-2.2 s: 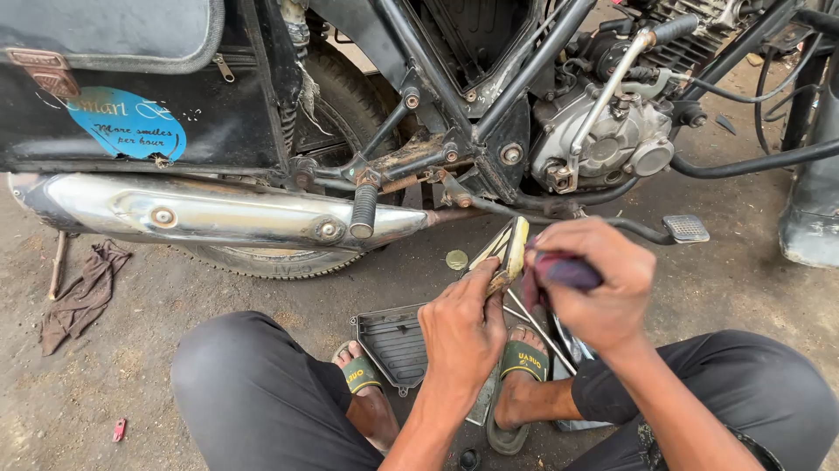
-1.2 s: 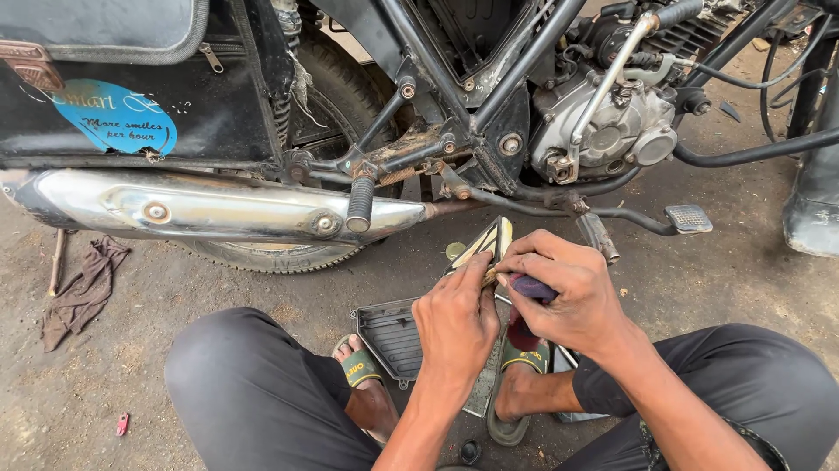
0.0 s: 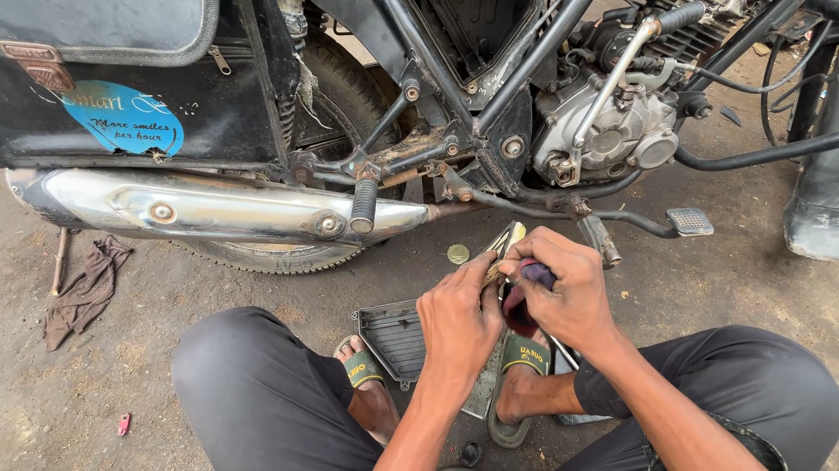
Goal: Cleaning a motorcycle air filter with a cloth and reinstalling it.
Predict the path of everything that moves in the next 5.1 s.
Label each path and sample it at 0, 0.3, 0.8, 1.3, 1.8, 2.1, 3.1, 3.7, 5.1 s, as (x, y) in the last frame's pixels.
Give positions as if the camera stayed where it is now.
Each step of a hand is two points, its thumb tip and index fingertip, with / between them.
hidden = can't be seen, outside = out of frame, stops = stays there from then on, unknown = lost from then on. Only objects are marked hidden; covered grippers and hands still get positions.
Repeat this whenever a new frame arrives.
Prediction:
yellow foam air filter with black frame: (502, 251) (507, 254) (503, 256) (499, 258) (501, 283) (518, 265) (491, 262) (530, 243) (498, 279)
red and navy cloth: (527, 290) (533, 294) (524, 305) (525, 305) (520, 320) (536, 301) (511, 302) (517, 331) (561, 299)
left hand: (490, 282)/(491, 253) (489, 287)/(492, 254) (491, 281)/(490, 252) (488, 277)/(485, 254) (511, 294)/(498, 253) (503, 281)/(518, 255) (467, 271)/(496, 263) (466, 274)/(495, 256) (432, 269)/(464, 250)
right hand: (505, 264)/(516, 257) (500, 272)/(525, 264) (525, 233)/(525, 268) (519, 238)/(520, 254) (505, 249)/(504, 237) (567, 191)/(557, 195) (502, 249)/(506, 223) (504, 280)/(481, 265) (556, 249)/(537, 226)

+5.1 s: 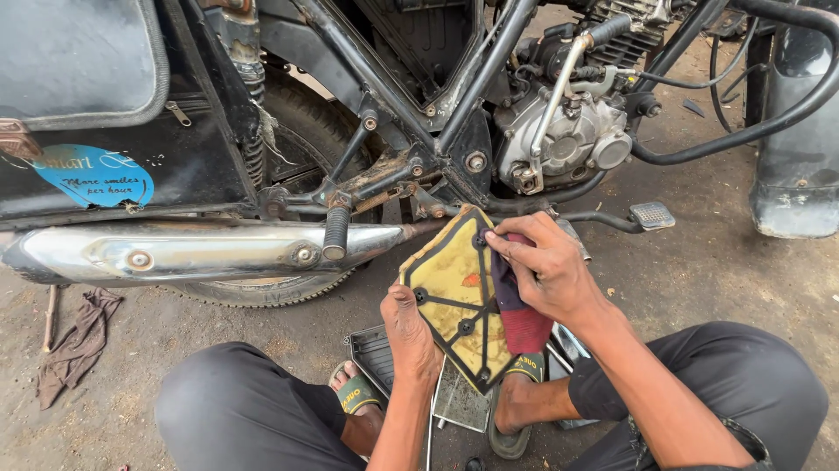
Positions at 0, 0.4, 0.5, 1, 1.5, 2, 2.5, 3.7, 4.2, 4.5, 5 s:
yellow foam air filter with black frame: (461, 290) (463, 290) (458, 293) (447, 290) (443, 287) (434, 283) (428, 276) (432, 260) (423, 260) (413, 255) (409, 252)
red and navy cloth: (519, 304) (530, 317) (526, 322) (511, 337) (508, 328) (505, 320) (477, 273) (466, 293) (490, 304) (477, 298) (451, 330)
left hand: (394, 289)/(429, 266) (395, 285)/(432, 263) (388, 283)/(428, 265) (377, 282)/(418, 260) (358, 283)/(398, 256) (353, 278)/(393, 250) (356, 292)/(407, 247) (358, 318)/(408, 246) (339, 320)/(391, 248) (369, 303)/(408, 252) (358, 295)/(412, 255)
right hand: (510, 257)/(488, 237) (505, 246)/(488, 226) (501, 261)/(485, 245) (493, 299)/(465, 287) (498, 335)/(459, 322) (481, 270)/(480, 247) (471, 288)/(452, 268) (478, 281)/(466, 265) (489, 251)/(478, 238) (458, 277)/(444, 255) (448, 336)/(436, 329)

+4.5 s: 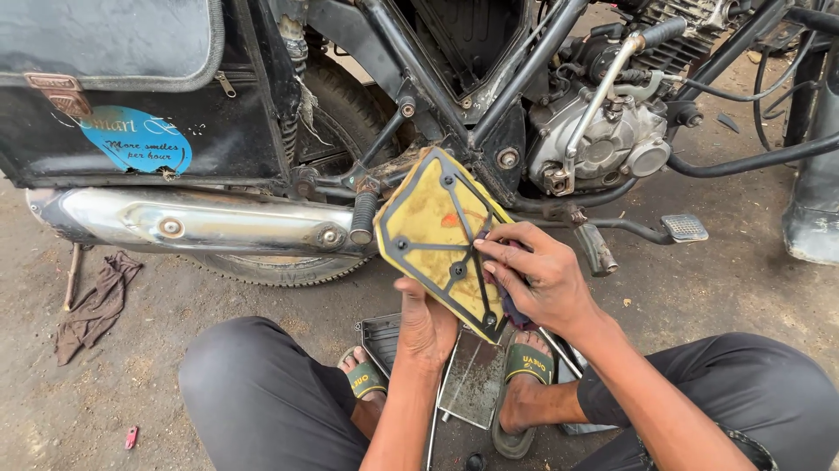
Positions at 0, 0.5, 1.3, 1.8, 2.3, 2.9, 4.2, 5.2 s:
yellow foam air filter with black frame: (444, 242) (439, 239) (437, 240) (429, 239) (427, 240) (419, 240) (433, 239) (468, 242)
red and navy cloth: (509, 290) (478, 320) (484, 332) (548, 323) (476, 365) (516, 297) (502, 283) (512, 301)
left hand: (399, 286)/(438, 239) (387, 277)/(441, 242) (379, 274)/(438, 241) (363, 274)/(407, 231) (363, 275)/(406, 234) (357, 280)/(398, 232) (386, 280)/(428, 235) (474, 311)/(465, 286)
right hand: (491, 268)/(479, 244) (475, 325)/(464, 317) (476, 315)/(457, 298) (534, 282)/(532, 268) (473, 338)/(463, 323) (510, 277)/(503, 262) (516, 287)/(506, 256) (516, 270)/(516, 264)

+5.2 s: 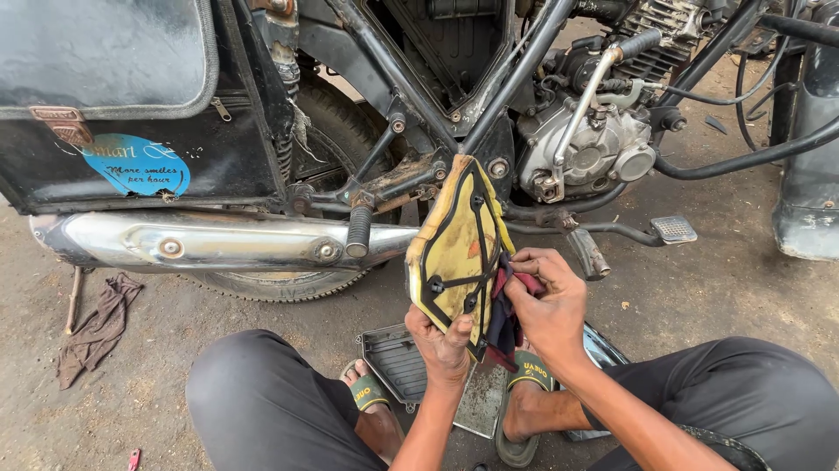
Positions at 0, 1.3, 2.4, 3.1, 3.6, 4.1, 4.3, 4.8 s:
yellow foam air filter with black frame: (461, 251) (439, 251) (447, 254) (434, 255) (436, 255) (433, 245) (439, 243) (471, 239)
red and navy cloth: (507, 307) (509, 288) (510, 311) (590, 261) (503, 298) (480, 395) (483, 340) (479, 339)
left hand: (469, 319)/(460, 294) (422, 301)/(431, 275) (419, 300)/(442, 272) (392, 289)/(421, 250) (394, 291)/(430, 248) (391, 290)/(412, 262) (412, 298)/(433, 256) (413, 290)/(459, 269)
right hand: (510, 277)/(510, 271) (516, 289)/(510, 263) (521, 295)/(522, 289) (631, 212)/(646, 201) (507, 289)/(504, 273) (480, 331)/(480, 318) (481, 294)/(488, 259) (467, 321)/(474, 282)

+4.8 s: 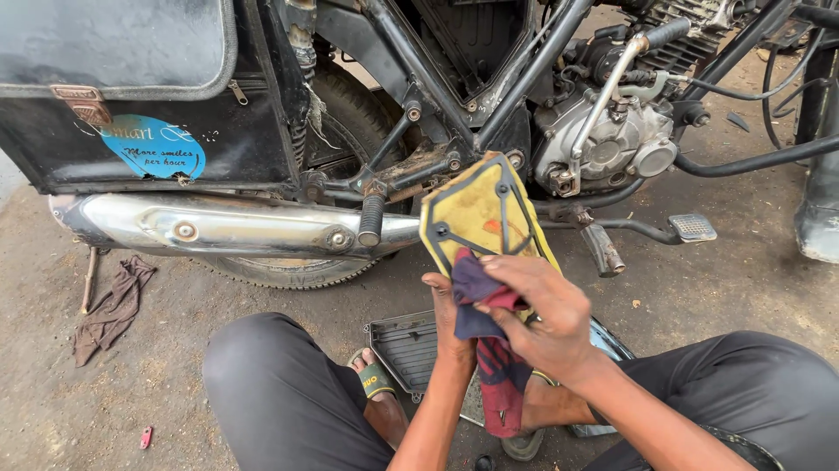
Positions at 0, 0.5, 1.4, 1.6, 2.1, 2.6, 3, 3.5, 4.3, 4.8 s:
yellow foam air filter with black frame: (485, 229) (500, 251) (555, 258) (543, 253) (553, 283) (483, 232) (487, 237) (483, 228) (469, 223) (497, 274)
red and navy cloth: (492, 327) (481, 337) (468, 291) (528, 305) (503, 355) (690, 274) (521, 263) (517, 337) (512, 280) (531, 316)
left hand: (426, 278)/(471, 259) (420, 258)/(450, 214) (422, 268)/(474, 230) (460, 258)/(489, 252) (474, 266)/(496, 269) (440, 257)/(445, 235) (454, 266)/(454, 240) (441, 261)/(440, 236) (424, 263)/(427, 237) (447, 263)/(460, 226)
right hand: (479, 309)/(489, 270) (485, 333)/(467, 310) (485, 306)/(477, 288) (515, 279)/(514, 256) (488, 347)/(472, 341) (764, 204)/(775, 187) (519, 258)/(519, 239) (522, 281)/(518, 256) (505, 272)/(504, 256) (522, 261)/(511, 237)

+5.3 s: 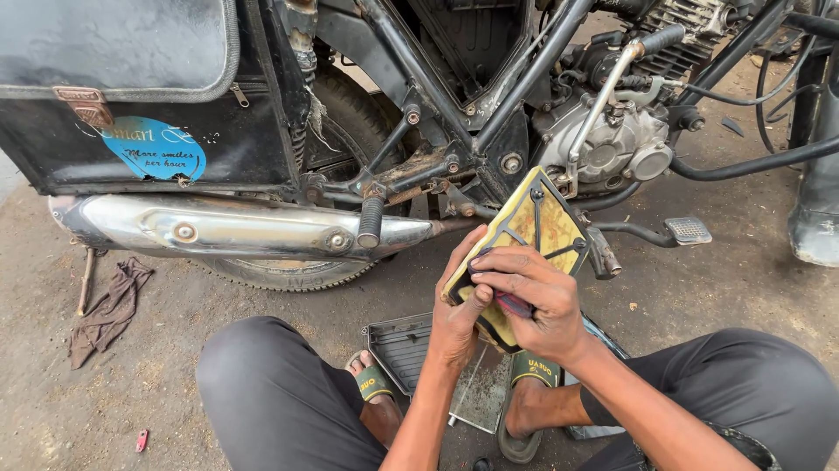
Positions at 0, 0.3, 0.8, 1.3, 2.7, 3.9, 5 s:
yellow foam air filter with black frame: (520, 249) (515, 266) (523, 274) (505, 259) (484, 243) (513, 268) (506, 270)
red and navy cloth: (513, 304) (549, 293) (583, 266) (572, 252) (576, 244) (568, 329) (540, 304)
left hand: (485, 294)/(483, 231) (480, 280)/(486, 238) (484, 283)/(496, 245) (438, 270)/(453, 231) (417, 264)/(430, 226) (453, 253)/(452, 238) (483, 272)/(491, 254)
right hand: (485, 293)/(477, 274) (545, 228)/(529, 204) (584, 208)/(572, 183) (576, 248)/(562, 223) (590, 236)/(572, 203) (568, 278)/(562, 241) (537, 261)/(540, 240)

